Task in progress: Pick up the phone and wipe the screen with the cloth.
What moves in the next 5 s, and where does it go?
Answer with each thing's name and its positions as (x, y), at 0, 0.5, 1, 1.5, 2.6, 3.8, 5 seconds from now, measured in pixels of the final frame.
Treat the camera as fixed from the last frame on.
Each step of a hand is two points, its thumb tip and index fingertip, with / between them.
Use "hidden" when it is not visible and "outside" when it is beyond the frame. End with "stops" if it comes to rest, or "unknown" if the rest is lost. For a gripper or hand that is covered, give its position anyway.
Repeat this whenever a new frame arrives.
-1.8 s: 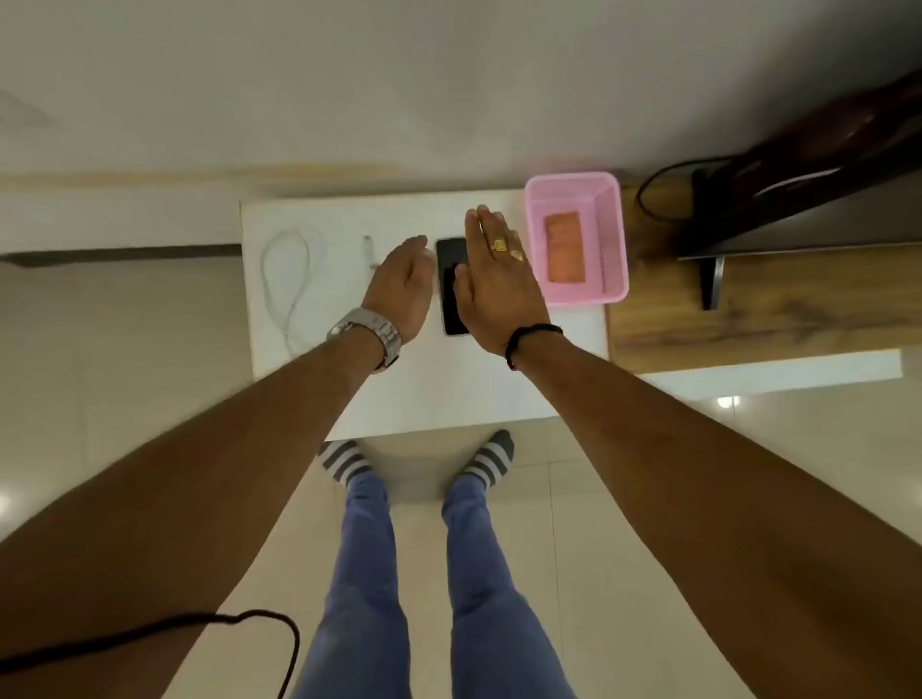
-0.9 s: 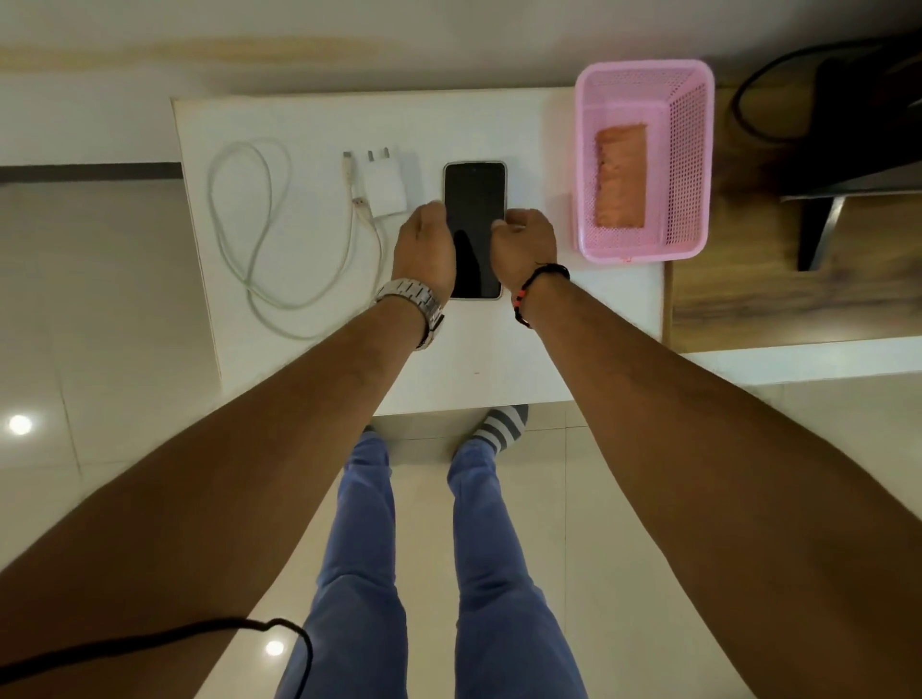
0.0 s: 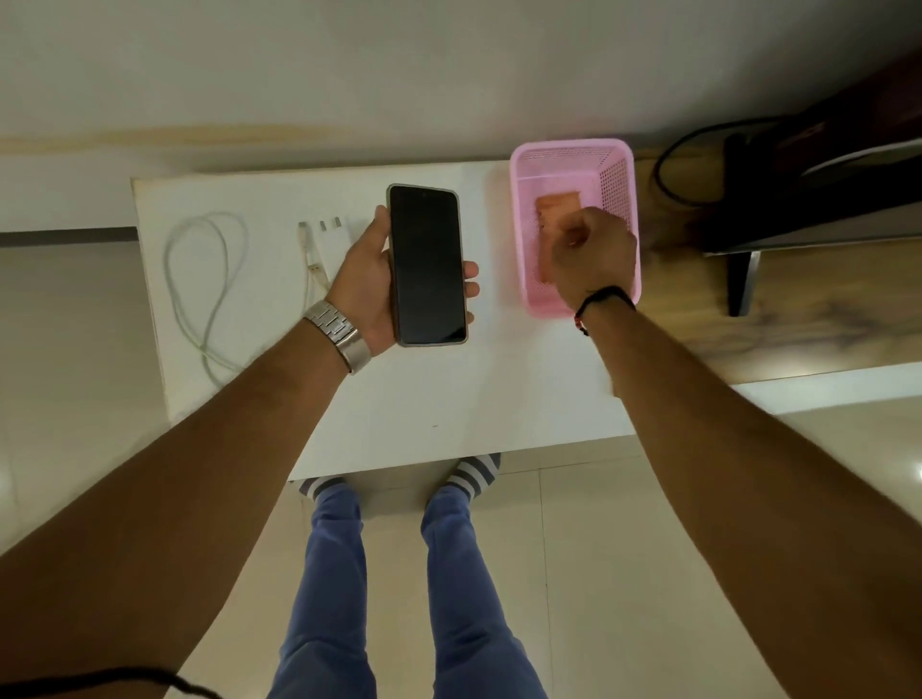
black smartphone: (426, 265) (427, 257) (424, 279) (437, 272) (432, 265) (398, 194) (381, 238)
orange cloth: (555, 223) (542, 230) (421, 206) (430, 197) (406, 158) (354, 281) (387, 207)
left hand: (382, 213)/(452, 245) (387, 217)/(450, 235) (398, 195)/(453, 215) (413, 219)/(465, 235) (399, 224)/(456, 230) (360, 161)/(431, 177) (362, 186)/(431, 175)
right hand: (566, 237)/(556, 231) (546, 227)/(544, 234) (441, 241)/(425, 231) (461, 209)/(434, 205) (433, 146)/(402, 134) (377, 320)/(365, 302) (409, 232)/(392, 219)

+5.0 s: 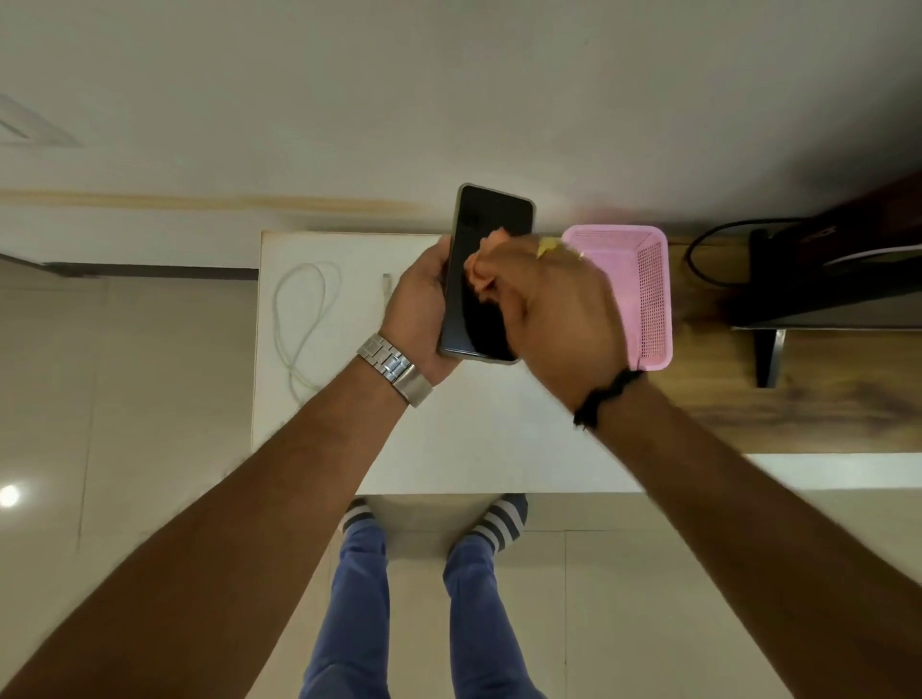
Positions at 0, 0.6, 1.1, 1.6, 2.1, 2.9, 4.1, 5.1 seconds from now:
black smartphone: (467, 285) (488, 301) (491, 288) (513, 307) (501, 311) (464, 305) (464, 262) (488, 262)
orange cloth: (483, 262) (509, 254) (515, 246) (537, 230) (498, 216) (460, 261) (455, 338) (466, 305)
left hand: (455, 247)/(508, 243) (455, 265)/(516, 273) (462, 254)/(515, 261) (486, 265)/(547, 287) (475, 269)/(530, 286) (455, 256)/(503, 257) (433, 233)/(490, 253) (446, 253)/(508, 261)
right hand: (494, 281)/(479, 272) (521, 262)/(506, 262) (528, 260)/(517, 262) (553, 231)/(532, 229) (512, 222)/(499, 227) (474, 272)/(451, 268) (467, 357)/(455, 341) (480, 331)/(464, 320)

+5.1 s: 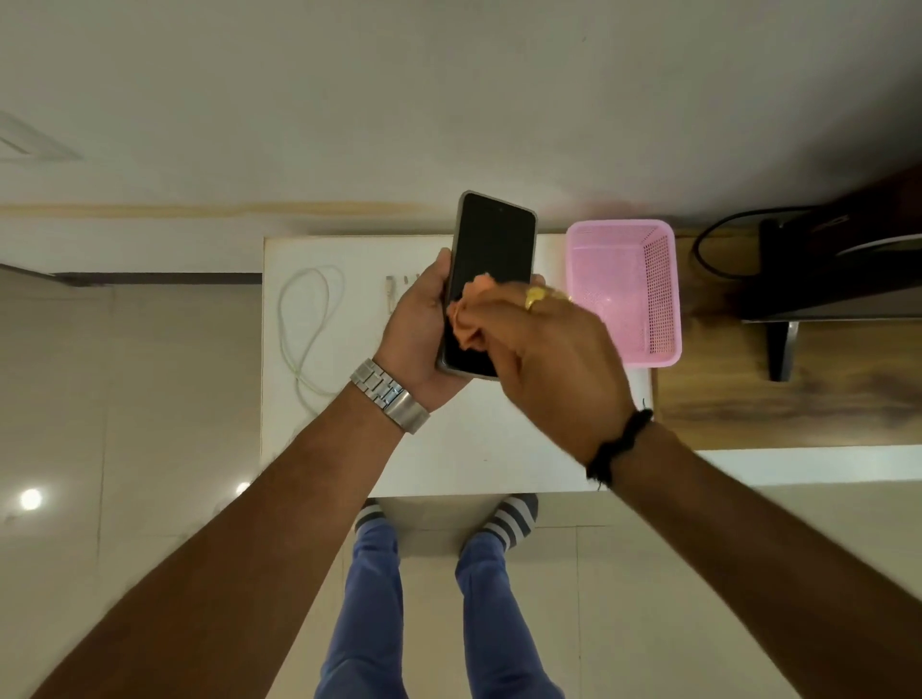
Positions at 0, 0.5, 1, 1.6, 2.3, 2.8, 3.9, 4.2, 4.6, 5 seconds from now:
black smartphone: (490, 265) (494, 300) (479, 279) (484, 276) (498, 320) (471, 337) (489, 320) (471, 297) (491, 280) (487, 330)
orange cloth: (468, 313) (522, 240) (502, 285) (456, 344) (485, 242) (459, 292) (506, 264) (491, 309) (478, 324) (475, 276)
left hand: (447, 258)/(510, 263) (453, 266)/(512, 271) (453, 251)/(501, 258) (443, 255)/(501, 266) (472, 283)/(521, 288) (462, 287)/(510, 289) (450, 287)/(511, 290) (442, 275)/(500, 275) (450, 275)/(507, 273) (469, 291)/(513, 294)
right hand: (483, 338)/(467, 327) (539, 235)/(524, 243) (521, 298)/(505, 292) (476, 393)/(469, 357) (515, 239)/(483, 231) (482, 295)/(451, 294) (528, 264)/(504, 260) (507, 326)/(492, 319) (497, 348)/(476, 339) (497, 281)/(473, 277)

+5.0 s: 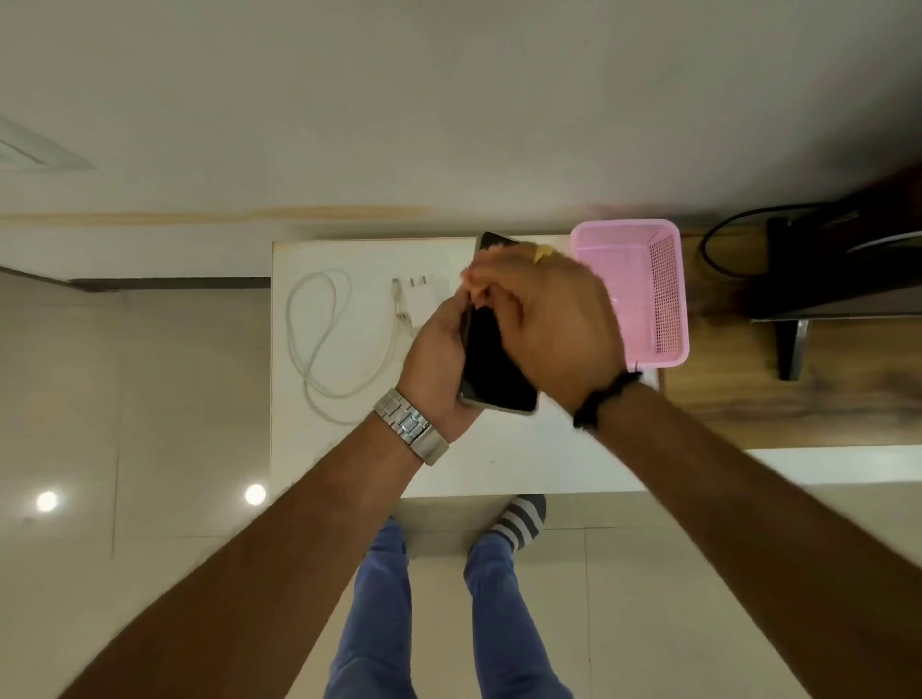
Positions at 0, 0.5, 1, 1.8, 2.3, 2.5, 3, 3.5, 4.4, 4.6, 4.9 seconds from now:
black smartphone: (490, 331) (482, 333) (475, 282) (495, 315) (485, 313) (472, 330) (472, 303) (468, 296) (497, 266) (491, 323) (480, 320)
orange cloth: (477, 278) (467, 249) (445, 324) (491, 258) (472, 242) (457, 273) (507, 235) (488, 266) (466, 306) (474, 241) (457, 218)
left hand: (471, 293)/(515, 296) (466, 293)/(511, 292) (440, 268)/(494, 279) (471, 281)/(520, 278) (457, 281)/(502, 280) (461, 287)/(503, 291) (434, 273)/(498, 271) (431, 269)/(490, 266) (464, 283)/(502, 292) (469, 288)/(516, 286) (456, 280)/(503, 279)
right hand: (499, 283)/(475, 279) (491, 257)/(459, 248) (451, 351)/(441, 339) (509, 264)/(487, 268) (498, 243)/(471, 242) (483, 278)/(455, 274) (523, 224)/(501, 228) (506, 280)/(485, 275) (479, 329)/(460, 325) (498, 244)/(468, 239) (489, 221)/(454, 213)

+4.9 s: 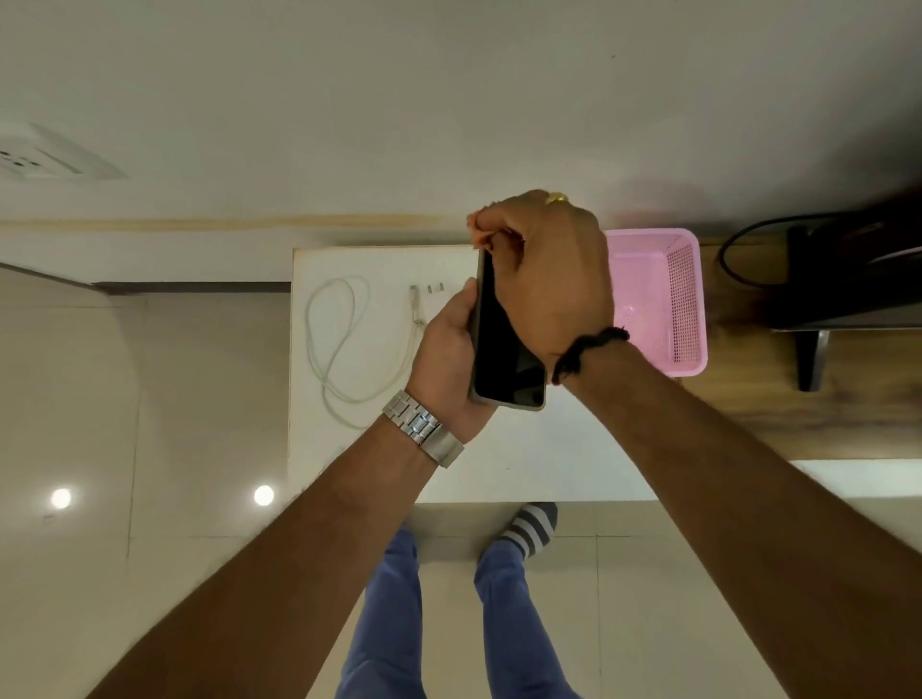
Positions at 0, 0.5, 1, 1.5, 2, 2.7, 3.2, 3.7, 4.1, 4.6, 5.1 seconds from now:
black smartphone: (498, 329) (469, 294) (502, 326) (514, 338) (499, 330) (512, 325) (495, 251) (482, 282) (495, 295) (509, 337) (498, 343)
orange cloth: (478, 229) (501, 360) (525, 259) (525, 249) (489, 258) (512, 271) (465, 287) (480, 342) (502, 322) (502, 265) (473, 248)
left hand: (476, 289)/(522, 289) (426, 272)/(484, 272) (463, 293)/(526, 298) (474, 306)/(535, 312) (477, 291)/(522, 291) (488, 292)/(535, 294) (465, 265)/(516, 274) (439, 264)/(500, 268) (455, 279)/(516, 280) (479, 305)/(530, 306) (474, 308)/(519, 305)
right hand: (510, 232)/(476, 224) (513, 384)/(501, 363) (549, 257)/(530, 255) (554, 252)/(527, 251) (513, 268)/(490, 269) (533, 269)/(510, 268) (479, 298)/(460, 290) (478, 379)/(479, 347) (517, 333)/(499, 330) (525, 267)/(502, 268) (497, 253)/(472, 248)

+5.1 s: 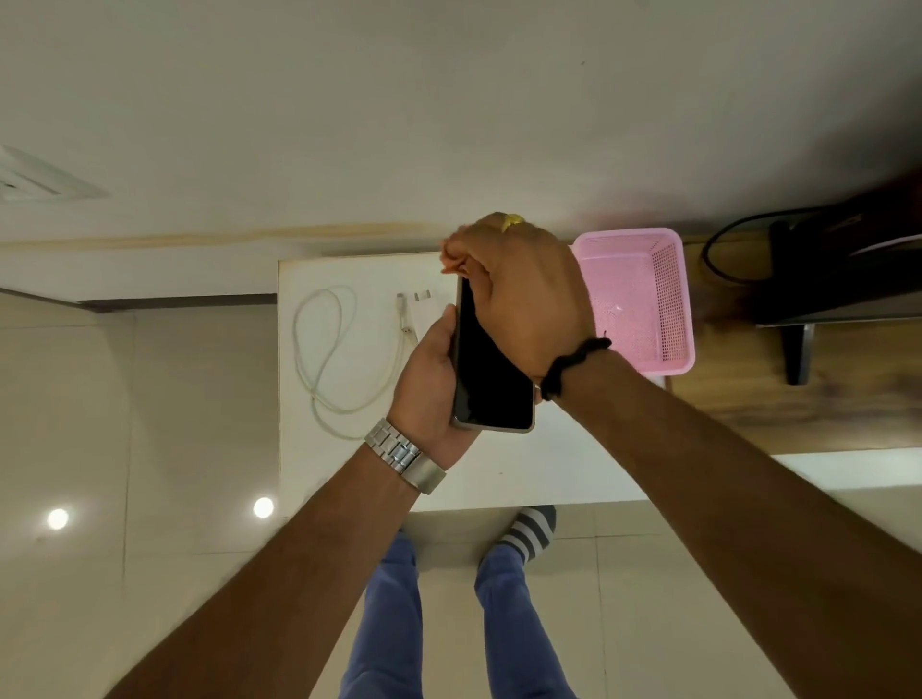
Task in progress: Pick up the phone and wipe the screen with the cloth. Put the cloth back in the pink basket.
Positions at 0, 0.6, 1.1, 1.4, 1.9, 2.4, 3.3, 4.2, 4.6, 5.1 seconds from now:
black smartphone: (484, 350) (467, 307) (465, 324) (474, 291) (475, 326) (491, 328) (500, 320) (483, 327) (481, 302) (481, 302)
orange cloth: (454, 257) (452, 358) (485, 321) (468, 331) (479, 292) (490, 286) (490, 374) (534, 370) (525, 365) (527, 356)
left hand: (459, 315)/(504, 311) (430, 297)/(485, 301) (441, 301)/(496, 298) (436, 293)/(489, 296) (443, 297)/(495, 294) (468, 305)/(505, 303) (466, 301)/(503, 308) (485, 328)/(450, 349) (521, 354)/(515, 357) (509, 321)/(505, 326)
right hand: (478, 261)/(453, 256) (469, 389)/(449, 375) (495, 340)/(484, 327) (484, 354)/(467, 342) (493, 301)/(477, 301) (507, 290)/(491, 292) (490, 404)/(487, 379) (542, 375)/(529, 357) (546, 344)/(520, 353) (548, 383)/(548, 375)

